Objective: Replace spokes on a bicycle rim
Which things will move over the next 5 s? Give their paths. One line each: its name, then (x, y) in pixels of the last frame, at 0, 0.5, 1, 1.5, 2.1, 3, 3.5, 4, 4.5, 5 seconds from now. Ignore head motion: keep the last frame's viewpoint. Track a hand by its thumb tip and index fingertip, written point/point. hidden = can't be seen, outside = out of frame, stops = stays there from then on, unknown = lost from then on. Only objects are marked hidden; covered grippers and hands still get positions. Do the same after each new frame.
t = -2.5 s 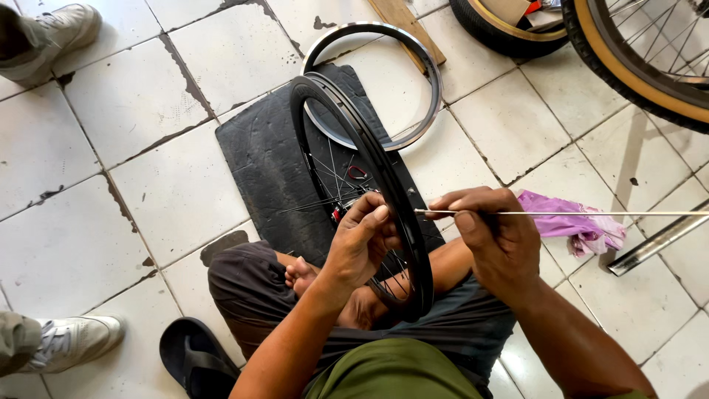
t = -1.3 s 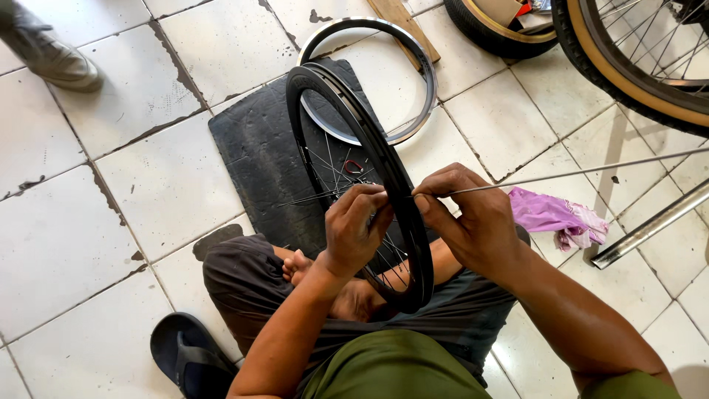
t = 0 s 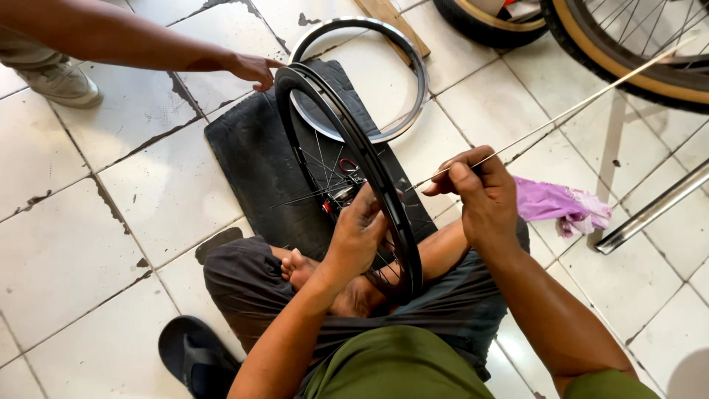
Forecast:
black bicycle wheel with red hub: (349, 184) (357, 185) (353, 188) (359, 183) (359, 191) (316, 187) (314, 182) (351, 187) (351, 190) (337, 191)
long thin metal spoke tool: (552, 120) (506, 161) hidden hidden (380, 181) hidden hidden (555, 193) (554, 235) (527, 207)
left hand: (394, 206)/(400, 200) (408, 210)/(403, 208) (397, 200)/(401, 234) (379, 211)/(390, 219) (384, 234)/(386, 225) (363, 229)/(367, 223) (359, 218)/(356, 215) (375, 217)/(375, 217) stops
right hand: (457, 165)/(448, 169) (442, 189)/(432, 191) (434, 195)/(416, 190) (426, 178)/(423, 174) (392, 198)/(394, 199) outside (422, 84)/(418, 81) (423, 227)/(416, 211) (411, 218)/(406, 208) (396, 211)/(391, 206)

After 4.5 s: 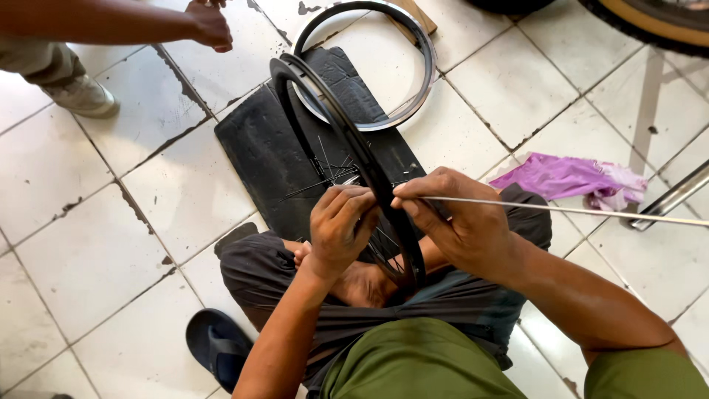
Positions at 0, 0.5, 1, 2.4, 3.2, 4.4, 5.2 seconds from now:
black bicycle wheel with red hub: (348, 175) (333, 177) (330, 178) (339, 179) (318, 180) (318, 182) (324, 182)
long thin metal spoke tool: (559, 208) (527, 180) (533, 218) (509, 239) (492, 199) (504, 207) (514, 223)
left hand: (378, 203)/(378, 198) (374, 203)/(375, 197) (370, 206)/(366, 204) (371, 209)/(370, 201) (366, 199)/(364, 192) (364, 205)/(366, 197) (369, 208)/(373, 198)
right hand: (404, 200)/(398, 190) (390, 193)/(385, 188) (382, 202)/(377, 195) (380, 209)/(372, 202) (366, 213)/(364, 203) (363, 214)/(353, 197) (380, 226)/(375, 208)

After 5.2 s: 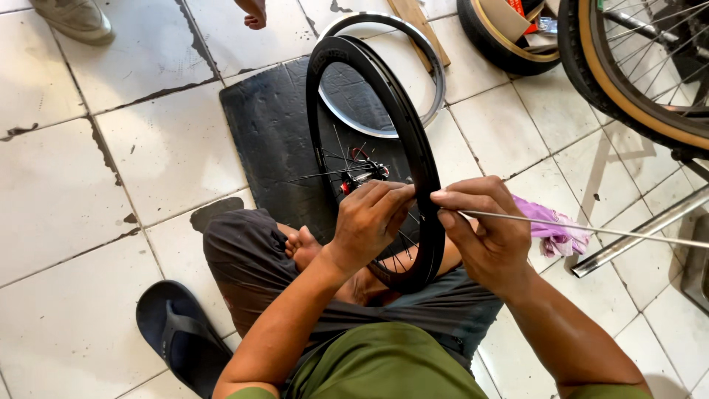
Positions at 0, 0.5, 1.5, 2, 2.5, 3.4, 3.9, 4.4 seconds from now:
black bicycle wheel with red hub: (374, 164) (370, 159) (367, 162) (368, 161) (371, 164) (406, 181) (399, 176) (394, 173)
long thin metal spoke tool: (576, 227) (562, 200) (548, 204) (558, 238) (566, 246) (445, 176) (389, 143) (420, 151)
left hand: (413, 198)/(419, 189) (412, 192)/(409, 187) (414, 195)/(408, 194) (412, 200)/(413, 195) (415, 195)/(407, 194) (437, 177)/(453, 157) (451, 180)/(454, 159) (470, 172)/(455, 118)
right hand: (439, 212)/(436, 195) (443, 192)/(440, 177) (442, 191)/(442, 180) (448, 224)/(446, 211) (455, 182)/(441, 177) (392, 181)/(397, 177) (393, 176)/(396, 175) (392, 176)/(387, 172)

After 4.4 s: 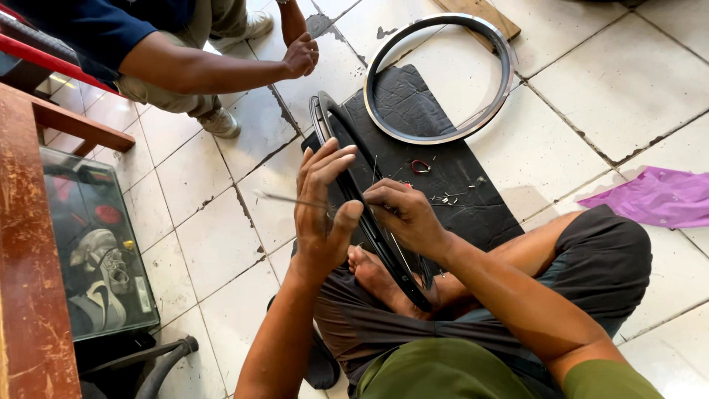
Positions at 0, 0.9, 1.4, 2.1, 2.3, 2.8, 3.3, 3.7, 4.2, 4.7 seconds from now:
black bicycle wheel with red hub: (370, 202) (372, 202) (375, 202) (362, 205) (355, 204) (345, 208) (343, 209) (332, 215) (344, 208) (359, 202)
long thin metal spoke tool: (305, 202) hidden hidden (452, 172) (444, 170) (436, 165) (436, 161) (454, 186) (465, 152) (520, 125)
left hand: (359, 207)/(354, 158) (343, 203)/(342, 181) (362, 206)/(370, 191) (378, 203)/(372, 199) (372, 206)/(372, 203) (364, 209)/(368, 208) (368, 207)/(360, 208) (361, 210)/(356, 213) (370, 211)/(364, 203) (397, 210)/(391, 202)
right hand: (371, 204)/(360, 203) (367, 206)/(360, 202) (376, 200)/(375, 195) (363, 206)/(361, 193) (360, 208)/(357, 196) (354, 208)/(357, 201) (349, 211)/(352, 201) (350, 217)/(359, 208) (378, 196)/(377, 183) (428, 184)/(427, 178)

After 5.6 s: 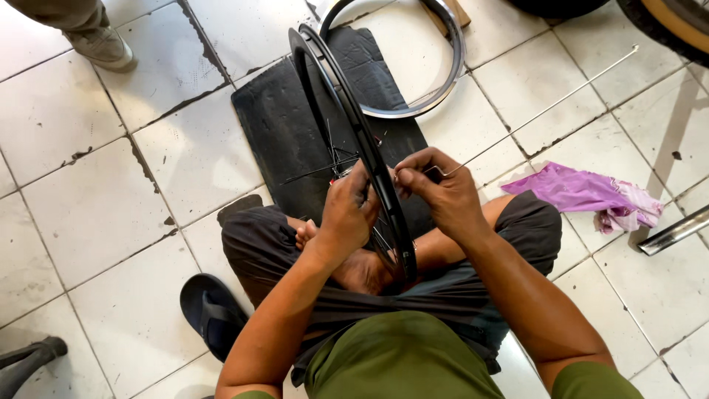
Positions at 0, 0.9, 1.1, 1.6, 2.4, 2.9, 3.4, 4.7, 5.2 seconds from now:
black bicycle wheel with red hub: (353, 158) (340, 159) (349, 156) (349, 157) (356, 146) (361, 151) (366, 149) (355, 154) (336, 116)
long thin metal spoke tool: (523, 125) (509, 183) (489, 166) (430, 116) (447, 133) (461, 117) (465, 116) (421, 96) (411, 133)
left hand: (377, 178)/(386, 184) (337, 163)/(358, 172) (333, 131)/(348, 150) (287, 102)/(288, 113) (373, 142)/(379, 136) (380, 148)/(393, 143) (385, 151)/(395, 148) (364, 146)/(371, 145) (321, 98)/(337, 117)
right hand: (403, 171)/(403, 161) (459, 202)/(443, 186) (416, 234)/(394, 224) (413, 187)/(395, 177) (421, 178)/(402, 156) (426, 192)/(409, 160) (427, 193)/(408, 162) (402, 168)/(382, 145) (427, 164)/(419, 162)

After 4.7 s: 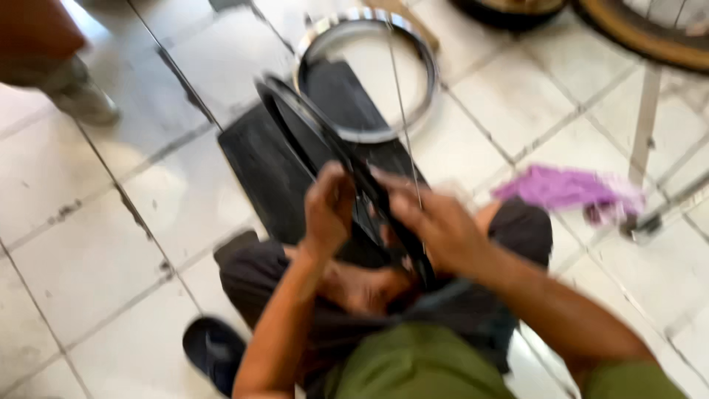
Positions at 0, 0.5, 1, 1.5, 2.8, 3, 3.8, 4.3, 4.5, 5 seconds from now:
black bicycle wheel with red hub: (346, 181) (323, 143) (327, 186) (342, 186) (335, 193) (335, 192) (331, 177) (341, 200) (345, 209) (347, 208)
long thin metal spoke tool: (403, 122) (398, 157) (392, 190) (392, 190) (392, 190) (392, 190) (392, 190) hidden hidden hidden
left hand: (353, 171)/(360, 169) (307, 128)/(324, 144) (303, 172)/(320, 170) (311, 170)/(309, 160) (319, 183)/(324, 165) (318, 179)/(326, 160) (289, 154)/(295, 135) (360, 194)/(367, 179) (392, 215)/(399, 213) (320, 199)/(319, 193)
right hand: (392, 192)/(371, 170) (416, 179)/(408, 177) (433, 223)/(419, 197) (397, 238)/(377, 198) (397, 272)/(389, 244) (397, 276)/(391, 232) (432, 224)/(429, 204) (451, 237)/(442, 221) (439, 234)/(431, 203) (421, 274)/(424, 242)

